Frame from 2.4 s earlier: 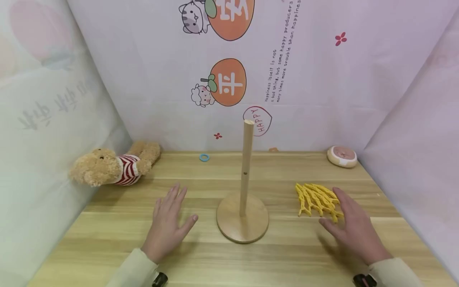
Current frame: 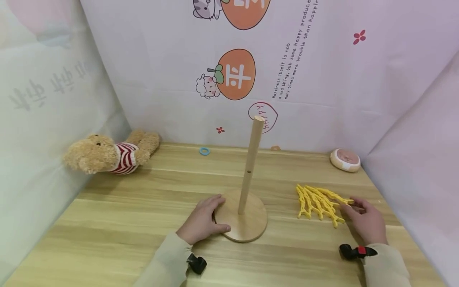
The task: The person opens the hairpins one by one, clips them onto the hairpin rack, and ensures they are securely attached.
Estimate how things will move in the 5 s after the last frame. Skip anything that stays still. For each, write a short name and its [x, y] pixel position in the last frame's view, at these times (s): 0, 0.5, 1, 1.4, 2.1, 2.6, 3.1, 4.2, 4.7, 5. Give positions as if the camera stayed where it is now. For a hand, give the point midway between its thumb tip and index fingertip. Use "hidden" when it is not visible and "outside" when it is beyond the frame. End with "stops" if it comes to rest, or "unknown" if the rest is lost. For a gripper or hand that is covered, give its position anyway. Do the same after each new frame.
yellow hair clip: [335, 196] [345, 191] [330, 188] [319, 188] [297, 192] [278, 202] [268, 207] [260, 217] [256, 213] [253, 213]
right hand: [349, 201] [355, 202] [341, 201] [331, 202] [311, 206] [294, 214] [285, 220] [274, 228] [270, 220] [266, 218]

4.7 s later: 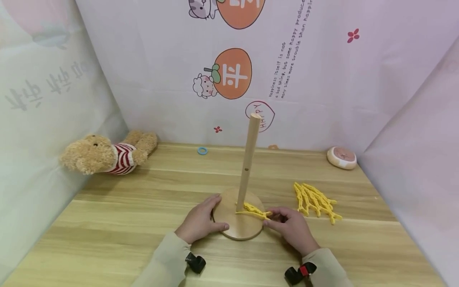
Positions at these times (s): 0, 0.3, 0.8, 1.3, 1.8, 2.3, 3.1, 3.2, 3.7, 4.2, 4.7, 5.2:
yellow hair clip: [254, 211] [250, 211] [244, 211] stops
yellow hair clip: [323, 205] [323, 205] [323, 205] [323, 205] [323, 205] [323, 205] [323, 205] [323, 205] [323, 205] [323, 205] [325, 204] [330, 196]
right hand: [268, 218] [263, 216] [258, 216] [257, 215] [257, 214] [265, 212] [292, 208] [295, 208] [316, 204] [341, 208] [338, 217] [342, 206]

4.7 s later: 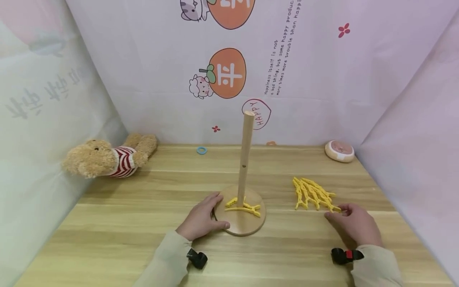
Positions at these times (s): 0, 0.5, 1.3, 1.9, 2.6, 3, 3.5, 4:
yellow hair clip: [323, 198] [327, 189] [305, 189] [283, 195] [270, 200] [261, 206] [258, 208] [254, 206]
right hand: [337, 210] [341, 199] [318, 201] [297, 208] [285, 213] [278, 218] [275, 218] [271, 211]

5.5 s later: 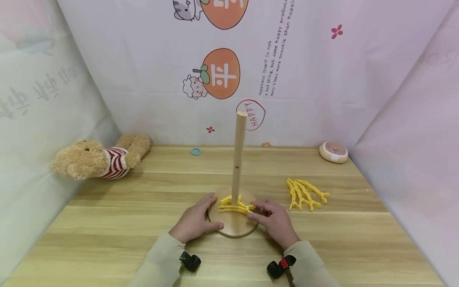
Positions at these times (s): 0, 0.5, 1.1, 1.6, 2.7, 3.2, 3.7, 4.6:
yellow hair clip: [306, 194] [306, 194] [306, 194] [306, 194] [306, 195] [306, 188] [286, 191] [261, 197]
right hand: [253, 209] [255, 207] [261, 206] [285, 200] [318, 205] [319, 197] [301, 199] [279, 205]

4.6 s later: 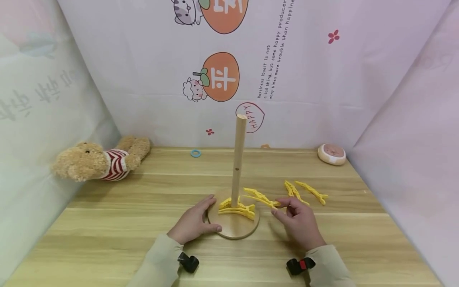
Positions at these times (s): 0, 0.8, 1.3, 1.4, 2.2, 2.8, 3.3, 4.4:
yellow hair clip: [260, 198] [251, 203] [245, 204] [244, 203] [238, 203] stops
right hand: [278, 206] [269, 211] [262, 211] [262, 211] [254, 209] [256, 206] [259, 208] [322, 196]

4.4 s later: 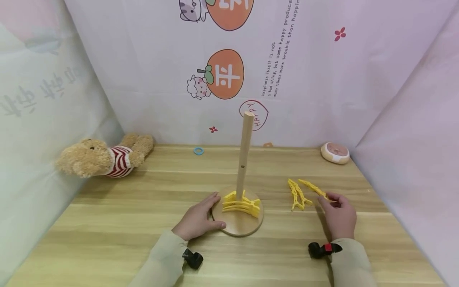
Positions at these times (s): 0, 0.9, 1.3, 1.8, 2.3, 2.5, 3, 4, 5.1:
yellow hair clip: [315, 188] [319, 188] [319, 189] [312, 185] [295, 184] [286, 185] [271, 192] [257, 198] [252, 199]
right hand: [326, 194] [334, 193] [333, 190] [326, 189] [309, 191] [303, 194] [288, 198] [272, 203] [268, 203]

